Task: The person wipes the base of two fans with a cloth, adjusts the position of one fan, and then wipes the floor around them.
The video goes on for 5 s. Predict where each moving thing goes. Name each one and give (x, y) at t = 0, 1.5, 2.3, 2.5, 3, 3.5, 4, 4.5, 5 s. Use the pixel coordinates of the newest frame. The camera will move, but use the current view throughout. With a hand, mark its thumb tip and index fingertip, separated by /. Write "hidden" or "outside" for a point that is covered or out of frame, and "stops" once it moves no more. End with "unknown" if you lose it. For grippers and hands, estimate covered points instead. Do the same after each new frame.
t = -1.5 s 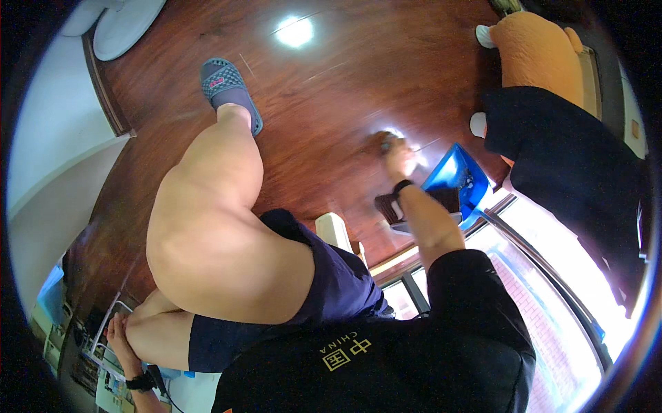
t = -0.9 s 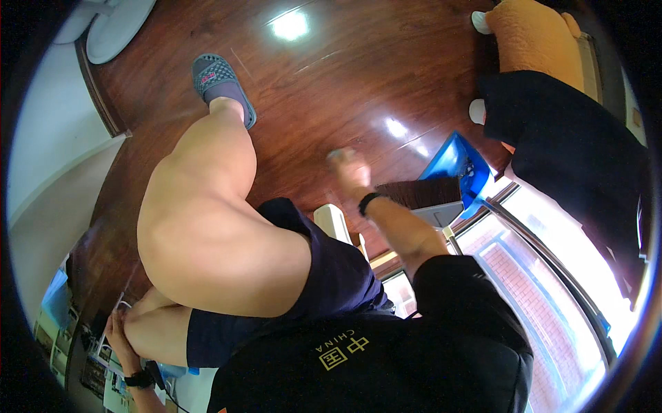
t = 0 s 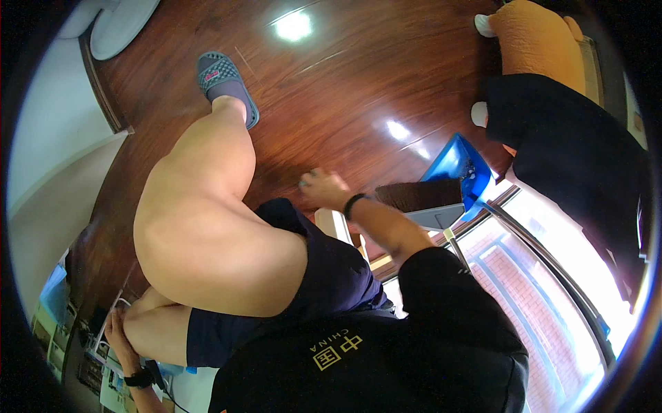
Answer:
small blue-green cloth: (306, 184) (314, 140) (400, 72) (344, 72) (315, 162) (261, 219) (271, 163) (257, 176) (302, 164)
left hand: (113, 310)/(121, 309) (120, 318)/(128, 324) (125, 324)/(133, 327) (129, 331)/(135, 338) (130, 333)/(139, 332) (137, 333)/(146, 335) (137, 331)/(145, 333) (136, 330)/(144, 333) (128, 326)/(136, 327)
right hand: (319, 188)/(309, 181) (325, 152)/(315, 145) (387, 64)/(385, 58) (346, 83)/(344, 69) (266, 193)/(252, 184) (236, 185)/(224, 174) (276, 168)/(268, 161) (266, 181)/(253, 183) (375, 98)/(374, 90)

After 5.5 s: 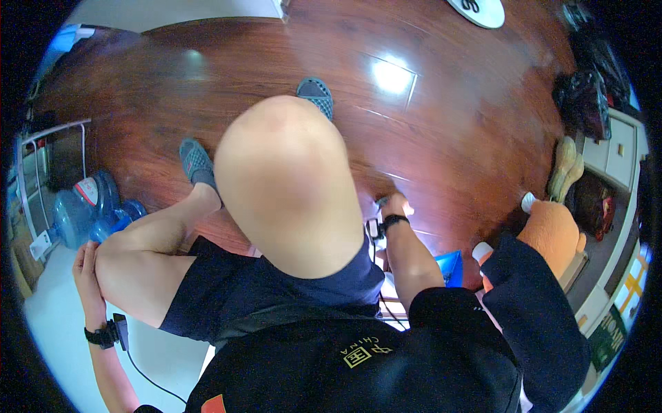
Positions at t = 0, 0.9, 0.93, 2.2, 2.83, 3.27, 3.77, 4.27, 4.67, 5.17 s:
small blue-green cloth: (383, 202) (413, 64) (415, 69) (421, 136) (336, 52) outside (321, 21) (243, 171) (309, 17) (218, 141)
left hand: (88, 243)/(96, 249) (102, 269)/(108, 275) (102, 271)/(108, 276) (103, 273)/(109, 277) (111, 260)/(112, 259) (113, 257)/(114, 254) (115, 273)/(118, 271) (114, 267)/(114, 264) (116, 271)/(116, 272) (117, 271)/(118, 272)
right hand: (391, 195)/(395, 193) (400, 67)/(401, 55) (406, 73)/(409, 62) (407, 134)/(416, 125) (334, 59)/(325, 47) (350, 2)/outside (315, 31)/(316, 21) (248, 186)/(243, 182) (309, 29)/(305, 19) (227, 161)/(219, 157)

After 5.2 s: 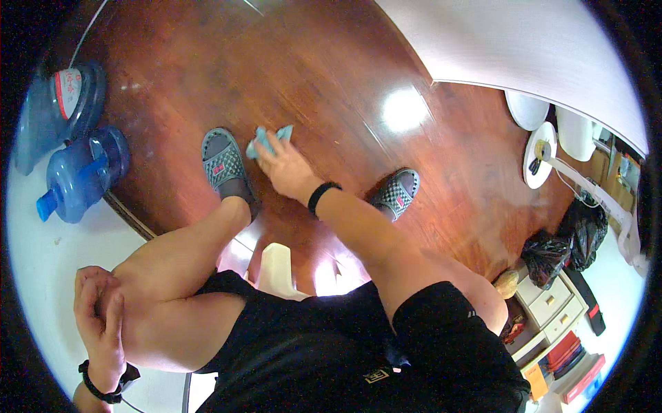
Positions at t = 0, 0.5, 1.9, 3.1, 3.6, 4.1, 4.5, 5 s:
small blue-green cloth: (268, 140) (408, 65) (335, 258) (324, 119) (279, 176) (325, 170) (203, 179) hidden
left hand: (116, 298)/(112, 292) (115, 294)/(111, 293) (125, 298)/(122, 288) (125, 322)/(120, 311) (128, 315)/(120, 307) (132, 304)/(122, 298) (130, 306)/(97, 265) unknown
right hand: (267, 170)/(259, 157) (405, 82)/(400, 63) (340, 273)/(332, 269) (327, 133)/(322, 119) (291, 185)/(288, 181) (325, 169)/(332, 151) (234, 193)/(192, 154) unknown

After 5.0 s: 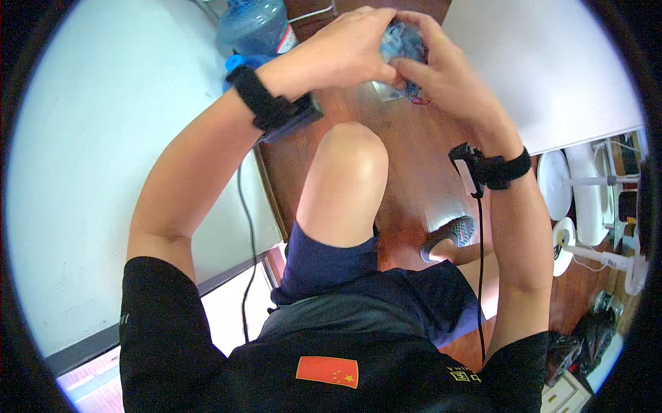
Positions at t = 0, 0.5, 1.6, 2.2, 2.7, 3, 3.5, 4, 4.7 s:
small blue-green cloth: (401, 46) (328, 78) (333, 105) (316, 112) (301, 157) (306, 206) (290, 133) (277, 137) (285, 192)
left hand: (402, 72)/(404, 22) (326, 89)/(315, 64) (328, 112)/(332, 106) (310, 118)/(312, 114) (301, 163)/(302, 159) (309, 219)/(310, 211) (289, 140)/(288, 134) (273, 147)/(272, 144) (286, 198)/(283, 195)
right hand: (390, 64)/(395, 22) (469, 110)/(468, 81) (533, 135)/(532, 135) (530, 148)/(526, 143) (531, 148)/(527, 144) (532, 151)/(529, 148) (527, 150)/(524, 150) (517, 148)/(518, 149) (515, 153)/(513, 147)

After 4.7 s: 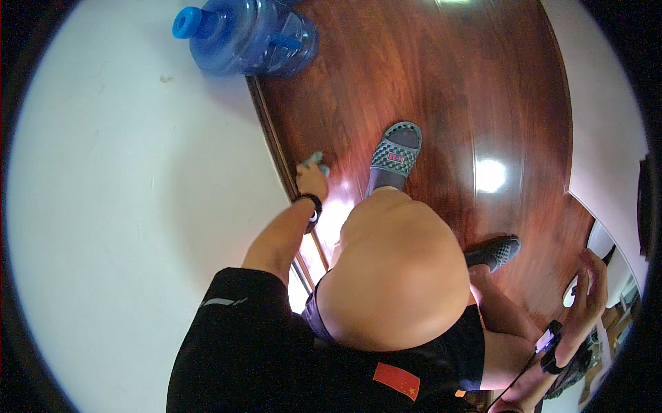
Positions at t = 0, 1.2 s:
small blue-green cloth: (316, 163) (410, 84)
left hand: (316, 172)/(312, 167) (398, 93)/(397, 75)

